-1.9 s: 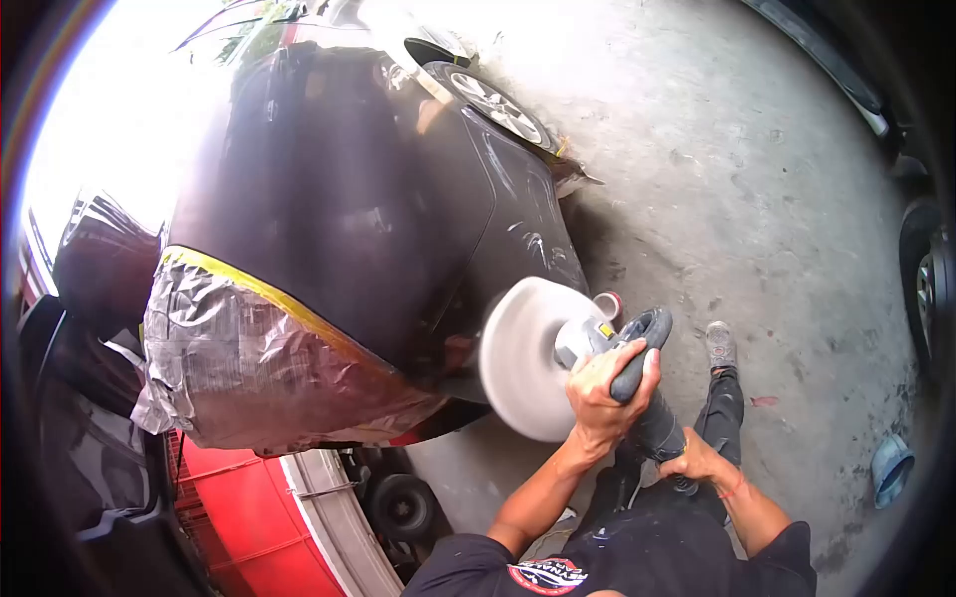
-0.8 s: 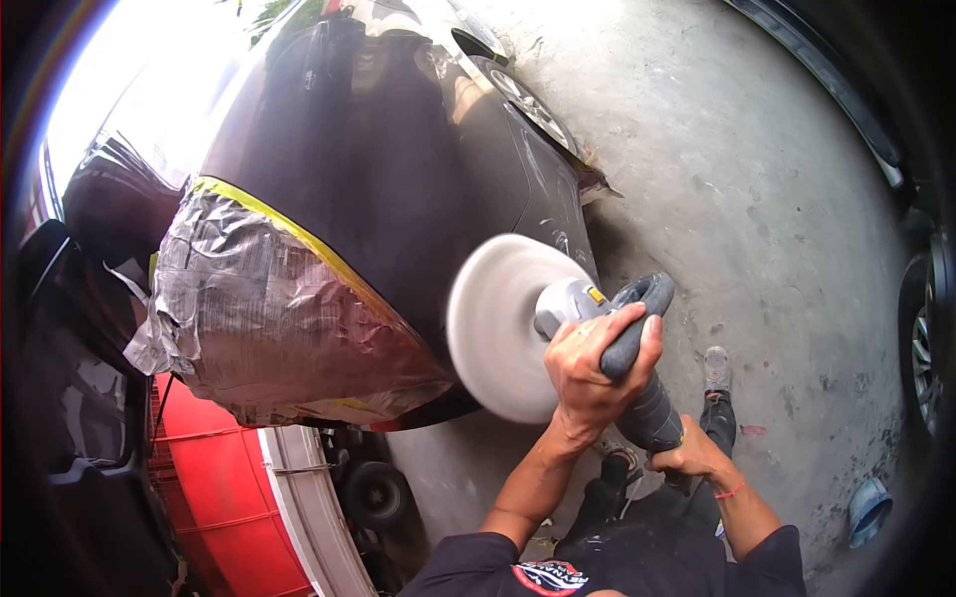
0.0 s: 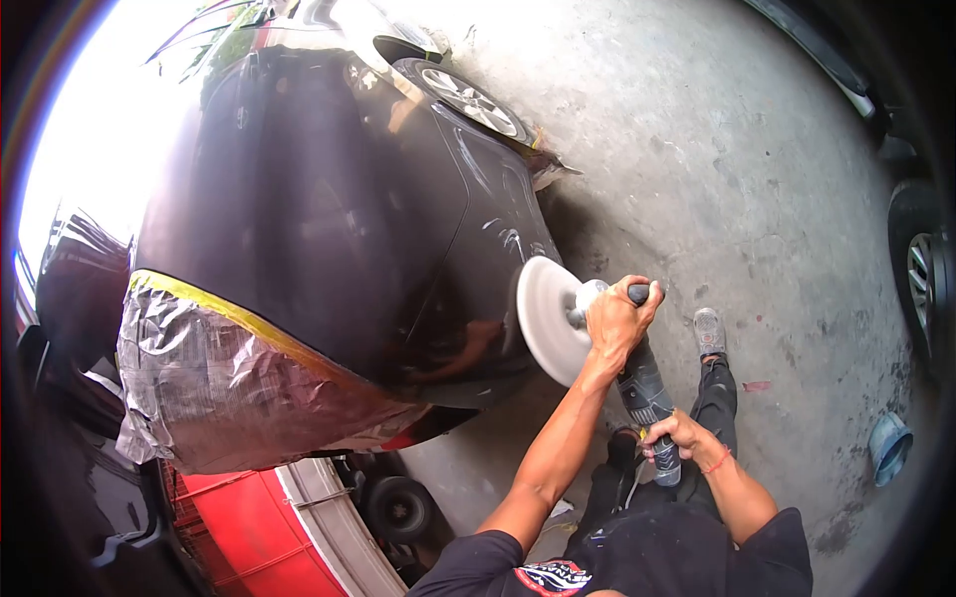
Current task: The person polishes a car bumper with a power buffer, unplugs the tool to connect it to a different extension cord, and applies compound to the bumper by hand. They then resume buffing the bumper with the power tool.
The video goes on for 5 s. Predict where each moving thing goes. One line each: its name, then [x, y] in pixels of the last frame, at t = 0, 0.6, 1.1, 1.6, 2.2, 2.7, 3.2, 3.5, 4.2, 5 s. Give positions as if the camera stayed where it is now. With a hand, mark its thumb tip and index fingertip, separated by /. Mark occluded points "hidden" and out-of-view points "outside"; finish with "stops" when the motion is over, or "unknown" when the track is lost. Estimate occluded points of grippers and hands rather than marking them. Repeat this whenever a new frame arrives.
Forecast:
power buffer with white wool pad: [595, 321] [578, 345] [551, 328] [533, 292] [518, 333] [580, 286] [696, 164] [659, 180] [662, 198] [662, 198]
left hand: [656, 285]/[644, 284] [665, 328]/[650, 319] [633, 301]/[616, 287] [576, 254]/[550, 253] [510, 395]/[495, 390] [600, 370]/[569, 344] [748, 371]/[721, 368] [735, 367]/[714, 363] [736, 359]/[715, 356] [773, 499]/[773, 493]
right hand: [647, 440]/[645, 434] [647, 469]/[642, 461] [685, 421]/[681, 410] [705, 324]/[686, 313] [771, 345]/[744, 330] [734, 279]/[694, 309] [717, 197]/[722, 182] [684, 193]/[677, 185] [778, 250]/[788, 233] [787, 284]/[782, 259]

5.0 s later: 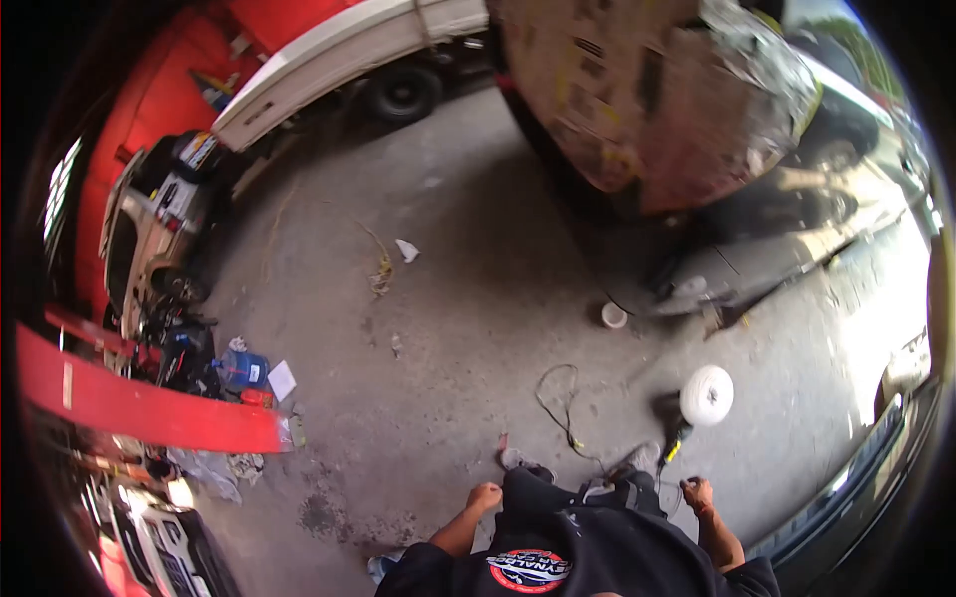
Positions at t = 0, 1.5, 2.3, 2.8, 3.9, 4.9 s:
left hand: [500, 491]/[497, 489] [309, 425]/[320, 429] [157, 326]/[152, 322] [104, 334]/[103, 334] [98, 346]/[93, 346] [136, 256]/[137, 256]
right hand: [681, 483]/[688, 482] [366, 325]/[373, 324] [338, 325]/[347, 324] [334, 326]/[343, 323] [375, 344]/[380, 341] [337, 315]/[349, 315]

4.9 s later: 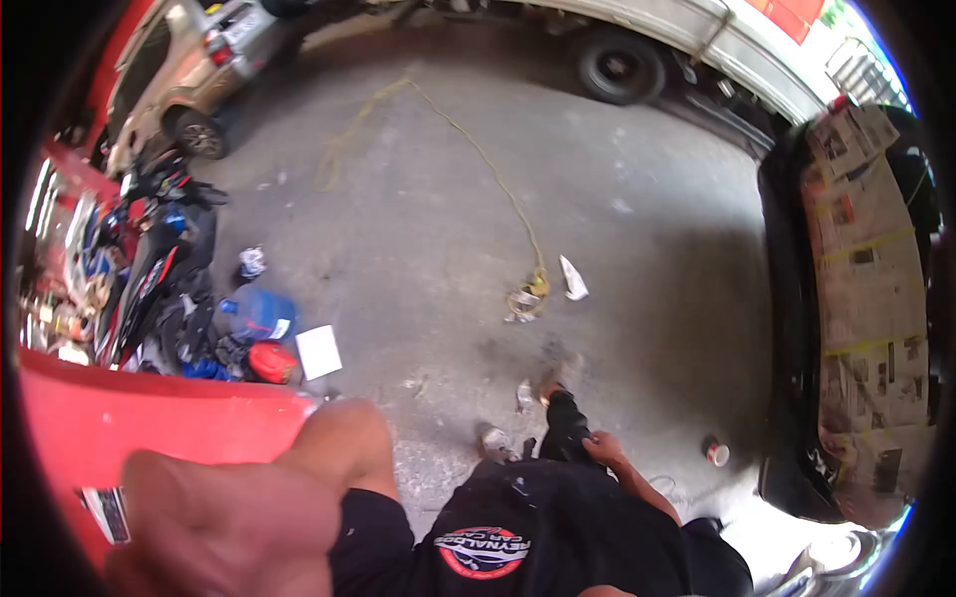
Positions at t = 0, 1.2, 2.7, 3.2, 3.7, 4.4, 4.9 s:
yellow extension cord with socket box: [538, 287] [524, 306] [639, 535] [695, 577] [712, 514] [648, 502] [661, 471]
crumpled grey wrapper: [521, 304] [522, 337] [612, 542] outside outside hidden hidden
right hand: [582, 441]/[589, 437] [577, 411]/[594, 405] outside outside/[693, 593] outside [644, 533]/[643, 531] [642, 532]/[643, 530]

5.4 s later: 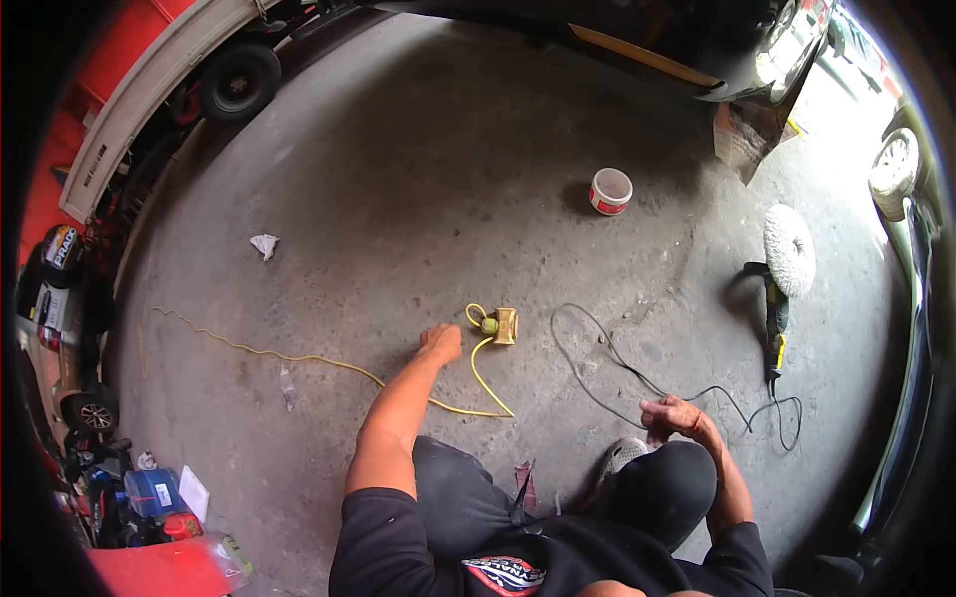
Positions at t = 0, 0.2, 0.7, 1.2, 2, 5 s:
yellow extension cord with socket box: [499, 325] [500, 326] [501, 326] [510, 328] [527, 306] [353, 354]
black power cord with yellow plug: [657, 403] [642, 396] [681, 338] [657, 368] [635, 344] [780, 412]
left hand: [464, 343]/[453, 336] [474, 323]/[460, 312] [488, 334]/[484, 321] [501, 344]/[487, 326] [512, 341]/[523, 294] [368, 389]/[344, 375]
right hand: [641, 412]/[644, 425] [635, 427]/[648, 428] [680, 379]/[675, 381] [671, 386]/[666, 374] [694, 380]/[692, 351] [586, 317]/[594, 318]

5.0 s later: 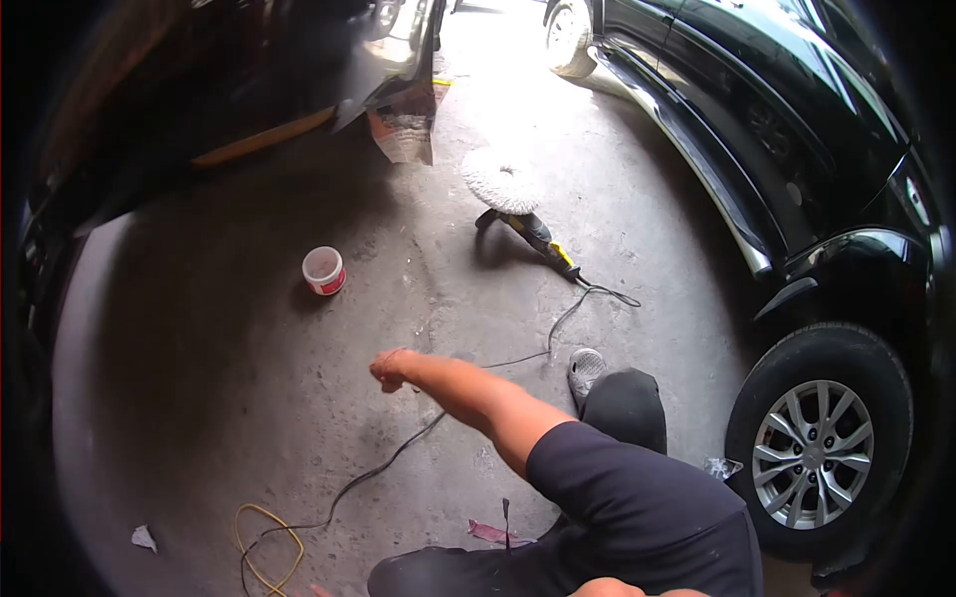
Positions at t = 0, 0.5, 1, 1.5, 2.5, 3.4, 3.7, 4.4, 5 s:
left hand: [310, 589]/[285, 595] [540, 304]/[512, 273] [590, 241]/[567, 217] [567, 256]/[547, 233] [579, 240]/[558, 215] [584, 235]/[565, 213] [584, 238]/[563, 216] [583, 235]/[563, 212] [590, 242]/[572, 215]
right hand: [386, 387]/[392, 381] [458, 247]/[463, 253] [442, 276]/[443, 282] [533, 229]/[537, 239] [528, 238]/[537, 227] [532, 242]/[537, 234] [533, 242]/[537, 235] [533, 240]/[535, 236] [526, 229]/[534, 231]

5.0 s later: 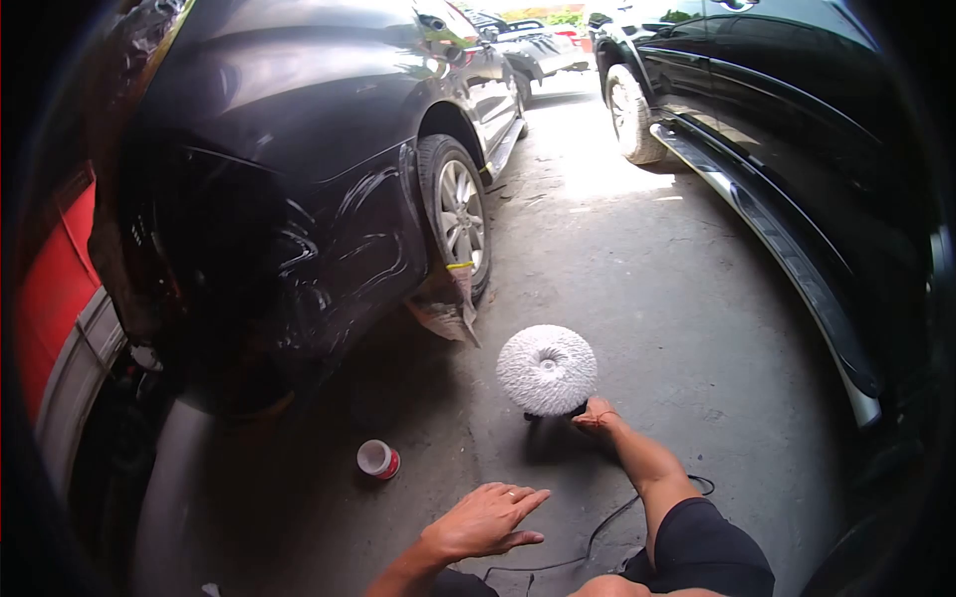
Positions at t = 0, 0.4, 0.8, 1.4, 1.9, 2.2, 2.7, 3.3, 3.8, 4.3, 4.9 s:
power buffer with white wool pad: [553, 382] [540, 380] [318, 466] [159, 517] [245, 474] [310, 446] [411, 351] [392, 356] [427, 302] [485, 222] [478, 246]
left hand: [543, 538]/[543, 491] [451, 564]/[450, 521] [390, 505]/[349, 471] [326, 535]/[315, 522] [272, 528]/[266, 538] [357, 448]/[347, 458] [463, 393]/[458, 390] [440, 394]/[436, 395] [464, 350]/[461, 352] [504, 286]/[499, 290] [495, 311]/[490, 316]
right hand: [575, 422]/[590, 417] [572, 415]/[581, 402] [465, 468]/[450, 470] [396, 530]/[358, 550] [406, 554]/[394, 565] [445, 552]/[423, 553] [462, 539]/[425, 539] [451, 537]/[422, 535] [445, 486]/[420, 483] [464, 401]/[449, 398] [471, 430]/[455, 428]

